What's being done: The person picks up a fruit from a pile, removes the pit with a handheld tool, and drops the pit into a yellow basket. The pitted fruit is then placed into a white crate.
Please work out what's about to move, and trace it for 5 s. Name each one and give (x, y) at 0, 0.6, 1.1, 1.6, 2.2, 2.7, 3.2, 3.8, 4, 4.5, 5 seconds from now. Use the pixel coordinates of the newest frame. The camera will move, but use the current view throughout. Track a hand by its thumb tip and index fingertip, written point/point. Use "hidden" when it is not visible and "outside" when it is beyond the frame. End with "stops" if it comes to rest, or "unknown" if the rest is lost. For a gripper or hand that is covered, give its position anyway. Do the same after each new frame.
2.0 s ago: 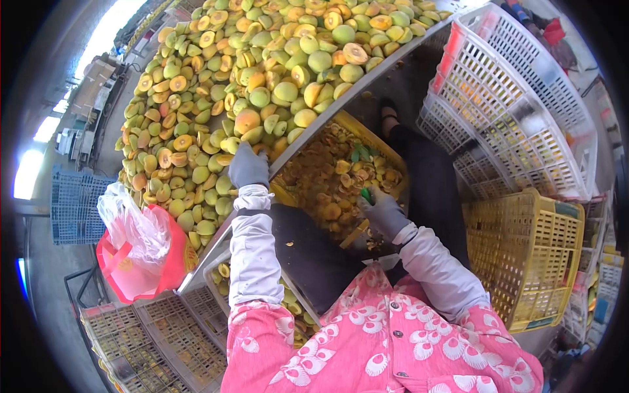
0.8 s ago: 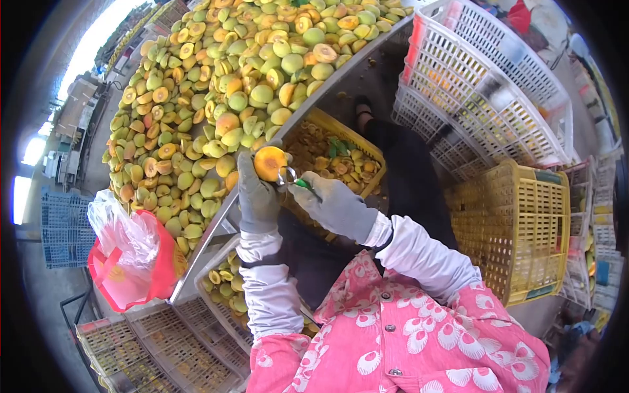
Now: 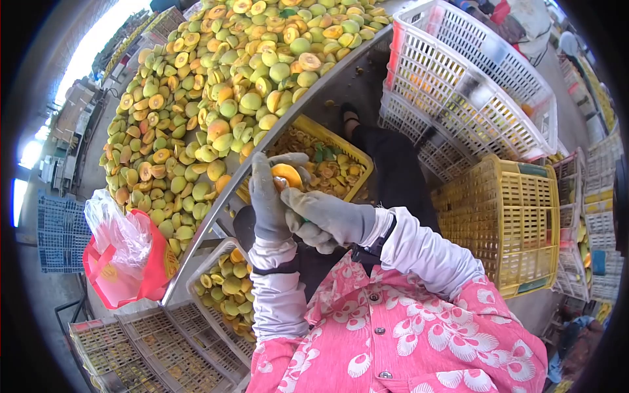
green-handled pitting tool: (288, 193) (316, 198) (336, 203) (314, 198) (303, 201) (306, 203) (308, 210) (305, 218) (298, 213) (310, 185) (307, 199)
yellow-green peach half: hidden hidden hidden (229, 182) (285, 190) (292, 193) (296, 199) (305, 197) (297, 196) (277, 194) hidden
left hand: (259, 156)/(299, 160) (211, 255)/(217, 252) (219, 154)/(202, 145) (223, 182)/(225, 167) (267, 181)/(273, 164) (270, 184)/(283, 166) (270, 192)/(287, 178) (285, 168)/(311, 181) (278, 172)/(303, 183) (248, 181)/(263, 171) (205, 227)/(200, 224)
right hand: (290, 192)/(294, 222) (308, 195)/(311, 213) (328, 200)/(321, 204) (307, 206)/(310, 212) (297, 209)/(308, 214) (297, 212)/(299, 210) (296, 218)/(299, 215) (302, 211)/(322, 241) (301, 207)/(322, 236) (304, 193)/(312, 195) (301, 203)/(306, 208)

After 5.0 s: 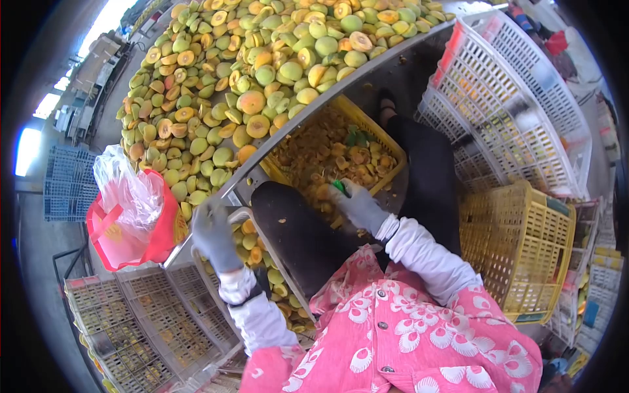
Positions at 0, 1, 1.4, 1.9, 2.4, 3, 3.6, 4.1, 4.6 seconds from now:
green-handled pitting tool: (337, 185) (316, 183) (320, 200) (335, 203) (347, 167) (346, 159) (329, 204) (355, 172) (361, 181)
yellow peach half: (258, 126) (303, 170) (314, 187) (334, 184) (313, 167) (320, 176) (331, 189) hidden hidden
left hand: (224, 198)/(219, 194) (271, 156)/(302, 143) (286, 169)/(312, 161) (321, 158)/(341, 169) (287, 153)/(313, 147) (300, 163)/(307, 157) (303, 162)/(339, 168) (247, 197)/(247, 195) (257, 107)/(255, 87)
right hand: (330, 188)/(334, 194) (308, 188)/(313, 186) (312, 202)/(317, 225) (331, 197)/(339, 226) (342, 165)/(344, 182) (342, 166)/(348, 162) (333, 202)/(344, 233) (346, 177)/(352, 181) (355, 184)/(357, 192)

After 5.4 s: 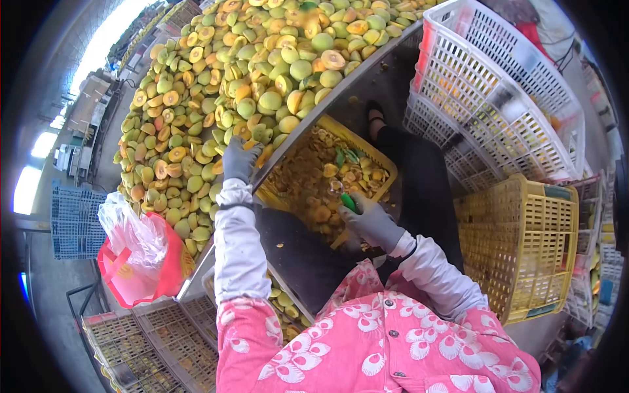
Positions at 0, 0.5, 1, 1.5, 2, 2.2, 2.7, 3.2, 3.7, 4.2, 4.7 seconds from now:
green-handled pitting tool: (346, 199) (310, 200) (315, 209) (329, 195) (320, 197) (336, 187) (350, 193) (297, 202) (306, 216) (314, 226) (330, 181)
red-blushed orange peach half: (250, 146) (298, 186) (309, 193) (301, 197) (308, 206) (272, 249) hidden hidden hidden hidden hidden
golden peach half: hidden (235, 174) (235, 174) (235, 174) (235, 174) (235, 174) (236, 165) (261, 184) (293, 212) (309, 203) (314, 202)
left hand: (260, 147)/(245, 143) (263, 175)/(291, 160) (277, 181)/(303, 166) (285, 192)/(291, 182) (291, 197)/(296, 191) (256, 244)/(257, 237) (243, 165)/(230, 157) (240, 189)/(260, 170) (262, 202)/(286, 179) (289, 189)/(312, 178) (296, 192)/(308, 185)
right hand: (340, 208)/(343, 208) (306, 210)/(317, 204) (310, 218)/(317, 230) (332, 204)/(331, 219) (323, 207)/(331, 199) (332, 193)/(342, 191) (341, 199)/(349, 195) (295, 214)/(299, 219) (303, 223)/(304, 218) (324, 210)/(330, 239) (320, 182)/(317, 189)

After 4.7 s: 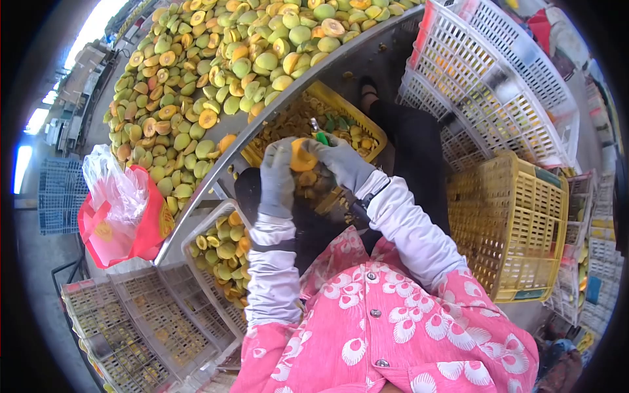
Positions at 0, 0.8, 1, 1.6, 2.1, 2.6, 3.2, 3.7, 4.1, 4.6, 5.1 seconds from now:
green-handled pitting tool: (319, 136) (315, 161) (306, 161) (338, 157) (280, 156) (287, 170) (296, 176) (312, 165) (333, 171) (289, 139) (294, 187)
golden peach half: (302, 154) (295, 162) (279, 175) hidden hidden hidden hidden hidden hidden hidden hidden
yellow peach half: (207, 119) (207, 119) (207, 119) (206, 114) (268, 135) (274, 158) (291, 154) hidden hidden hidden hidden
yellow-green peach half: hidden hidden hidden hidden hidden hidden hidden hidden (184, 140) (280, 162) (275, 173)
left hand: (284, 143)/(297, 138) (281, 149)/(288, 143) (273, 168)/(267, 162) (208, 113)/(195, 112) (260, 129)/(261, 128) (241, 149)/(274, 133) (267, 138)/(302, 138) (191, 195)/(192, 196) (200, 140)/(192, 141) (269, 157)/(276, 140) (242, 166)/(276, 148)
right hand: (310, 135)/(306, 143) (313, 171)/(320, 163) (311, 164)/(320, 159) (330, 161)/(335, 163) (278, 164)/(284, 161) (283, 179)/(287, 177) (300, 167)/(305, 195) (311, 157)/(311, 179) (331, 155)/(329, 176) (288, 143)/(276, 159) (289, 197)/(295, 189)

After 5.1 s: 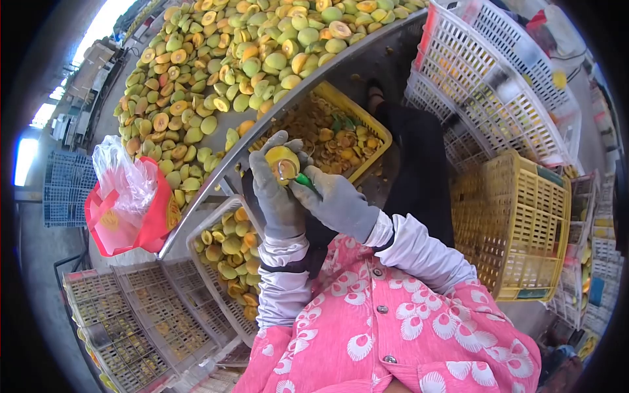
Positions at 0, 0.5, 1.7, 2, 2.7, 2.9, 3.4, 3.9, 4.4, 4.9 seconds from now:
green-handled pitting tool: (300, 178) (302, 181) (332, 145) (337, 145) (323, 146) (310, 178) (302, 186) (306, 179) (309, 174) (309, 172)
yellow-green peach half: hidden hidden hidden (231, 133) (297, 170) (291, 168) (288, 171) (293, 161) (301, 155) (303, 153)
left hand: (251, 154)/(284, 140) (270, 143)/(301, 144) (211, 197)/(211, 194) (233, 131)/(224, 131) (279, 157)/(301, 146) (259, 159)/(288, 143) (257, 163)/(279, 146) (263, 149)/(285, 139) (279, 137)/(298, 131) (273, 137)/(300, 129)
right hand: (295, 187)/(302, 181) (295, 183)/(301, 200) (323, 148)/(325, 152) (327, 148)/(329, 154) (309, 156)/(312, 161) (306, 183)/(310, 185) (295, 192)/(294, 188) (295, 183)/(298, 183) (298, 176)/(294, 191) (298, 175)/(297, 181)

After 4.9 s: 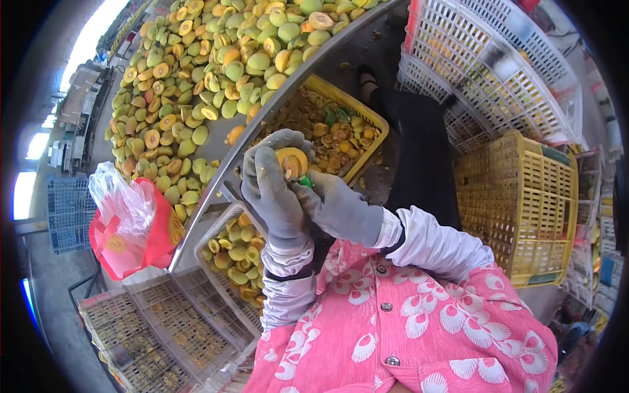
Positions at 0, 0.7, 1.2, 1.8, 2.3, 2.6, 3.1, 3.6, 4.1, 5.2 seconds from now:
green-handled pitting tool: (302, 179) (306, 172) (303, 140) (323, 134) (323, 180) (326, 166) (332, 145) (336, 128) (314, 108) (309, 18)
yellow-green peach half: (291, 163) (307, 153) (283, 151) (275, 161) hidden hidden hidden hidden hidden hidden
left hand: (256, 151)/(285, 137) (292, 134)/(313, 139) (260, 141)/(281, 135) (251, 155)/(256, 151) (257, 300)/(254, 297) (258, 247)/(236, 243) (283, 293)/(268, 297) (236, 268)/(231, 264) (172, 136)/(158, 135) (198, 96)/(188, 98)
right hand: (289, 185)/(291, 189) (311, 165)/(321, 190) (296, 146)/(300, 165) (324, 136)/(329, 135) (323, 183)/(327, 175) (305, 177)/(305, 172) (282, 128)/(283, 119) (329, 130)/(332, 127) (310, 112)/(318, 114) (306, 20)/(307, 10)

